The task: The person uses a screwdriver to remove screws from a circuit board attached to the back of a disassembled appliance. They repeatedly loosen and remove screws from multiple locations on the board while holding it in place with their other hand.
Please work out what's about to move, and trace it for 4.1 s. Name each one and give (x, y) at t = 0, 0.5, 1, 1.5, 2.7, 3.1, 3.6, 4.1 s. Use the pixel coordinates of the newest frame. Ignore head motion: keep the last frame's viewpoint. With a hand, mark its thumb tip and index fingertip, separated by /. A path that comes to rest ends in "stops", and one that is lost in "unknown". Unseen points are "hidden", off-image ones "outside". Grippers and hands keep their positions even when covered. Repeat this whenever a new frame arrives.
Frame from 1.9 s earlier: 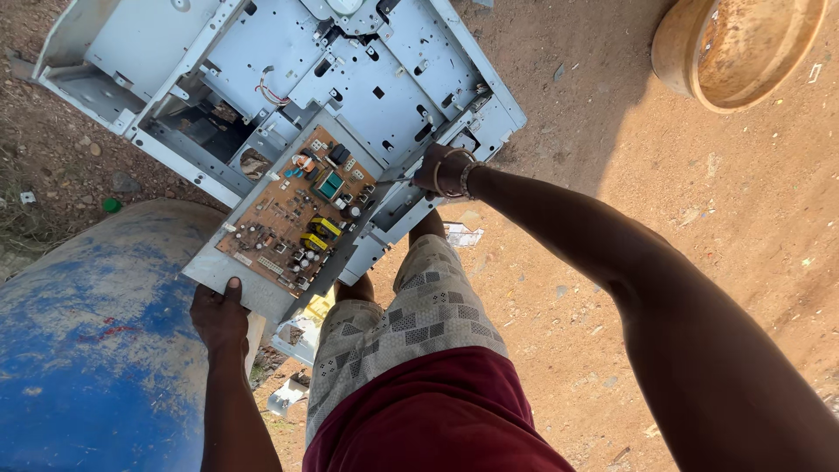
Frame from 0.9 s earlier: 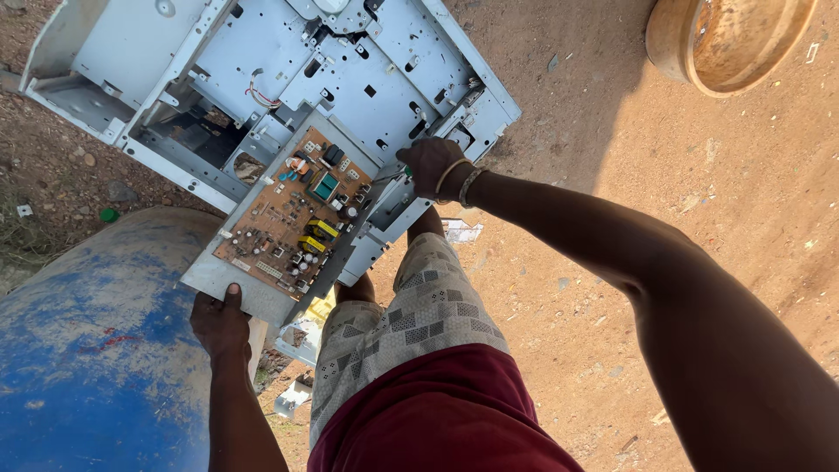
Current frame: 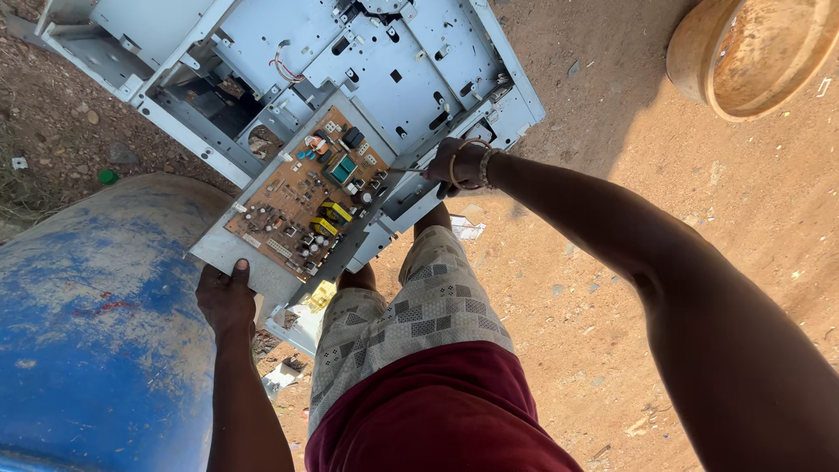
green-handled screwdriver: (417, 169) (420, 177) (414, 164) (419, 174) (427, 174) (430, 169) (432, 166) (433, 189)
left hand: (245, 262)/(234, 254) (247, 270)/(235, 264) (250, 272)/(239, 276) (252, 269)/(241, 262) (254, 271)/(243, 263) stops
right hand: (428, 176)/(440, 175) (439, 183)/(444, 176) (441, 171)/(443, 166) (439, 170)/(437, 168) (442, 170)/(436, 157) (442, 170)/(446, 155) (441, 163)/(449, 154) (453, 186)/(458, 181)

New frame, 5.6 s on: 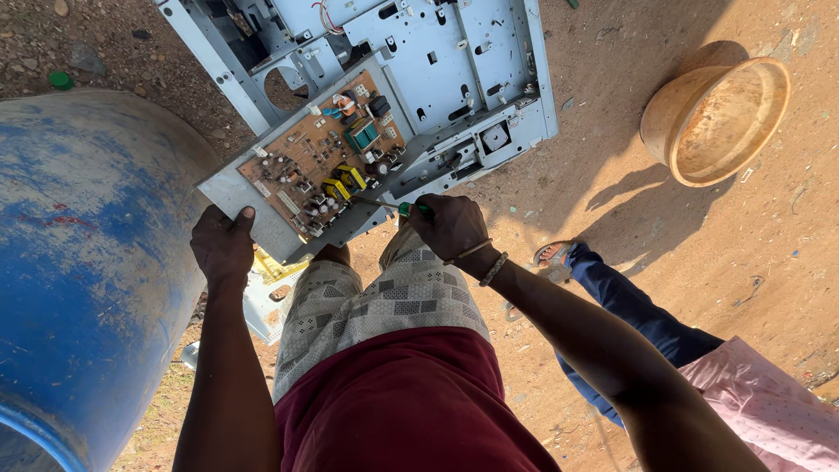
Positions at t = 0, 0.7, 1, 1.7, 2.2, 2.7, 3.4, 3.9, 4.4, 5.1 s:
green-handled screwdriver: (397, 207) (397, 213) (404, 211) (398, 187) (407, 200) (411, 200) (407, 198) (413, 191) (399, 177) (409, 189)
left hand: (253, 211)/(238, 219) (255, 207)/(244, 223) (260, 208)/(249, 223) (266, 200)/(255, 215) (268, 197)/(259, 211) (272, 197)/(265, 210) (272, 198)/(263, 215) (272, 198)/(264, 205) (274, 204)/(267, 202) (271, 206)/(265, 201)
right hand: (409, 211)/(418, 216) (404, 222)/(410, 220) (406, 216)/(408, 203) (413, 205)/(418, 194) (412, 200)/(415, 196) (415, 210)/(418, 211) (414, 200)/(423, 205) (417, 199)/(423, 201) (416, 192)/(416, 176) (419, 192)/(421, 185)

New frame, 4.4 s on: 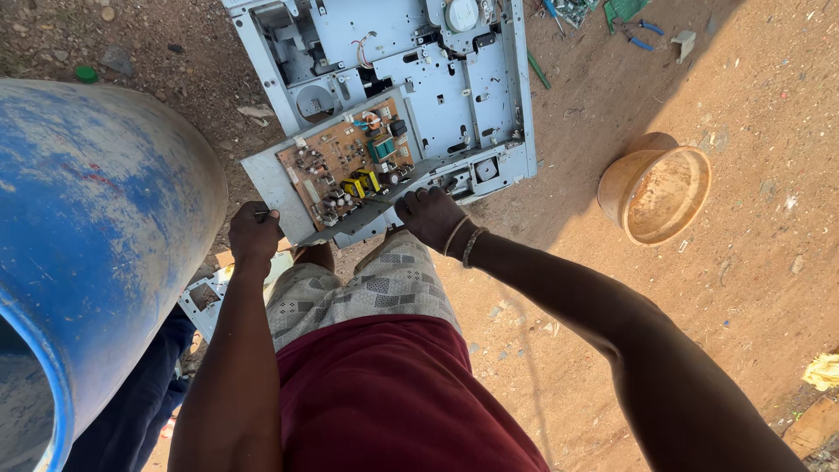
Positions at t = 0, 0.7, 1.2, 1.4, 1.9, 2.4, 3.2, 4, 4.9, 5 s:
green-handled screwdriver: (395, 205) (402, 217) (408, 218) (401, 222) (408, 215) (404, 215) (408, 207) (411, 201) (402, 214) (405, 217)
left hand: (276, 219)/(268, 217) (272, 220)/(267, 216) (276, 222)/(267, 221) (273, 221)/(265, 219) (274, 219)/(267, 220) (274, 219)/(267, 220) (270, 217)/(263, 217) (275, 204)/(267, 205) (308, 203)/(272, 213) (307, 203)/(272, 213)
right hand: (409, 219)/(410, 205) (411, 220)/(413, 214) (412, 224)/(411, 220) (413, 228)/(408, 216) (412, 220)/(416, 223) (406, 218)/(411, 216) (420, 210)/(425, 202) (419, 205)/(429, 199) (415, 218)/(417, 211) (413, 220)/(420, 210)

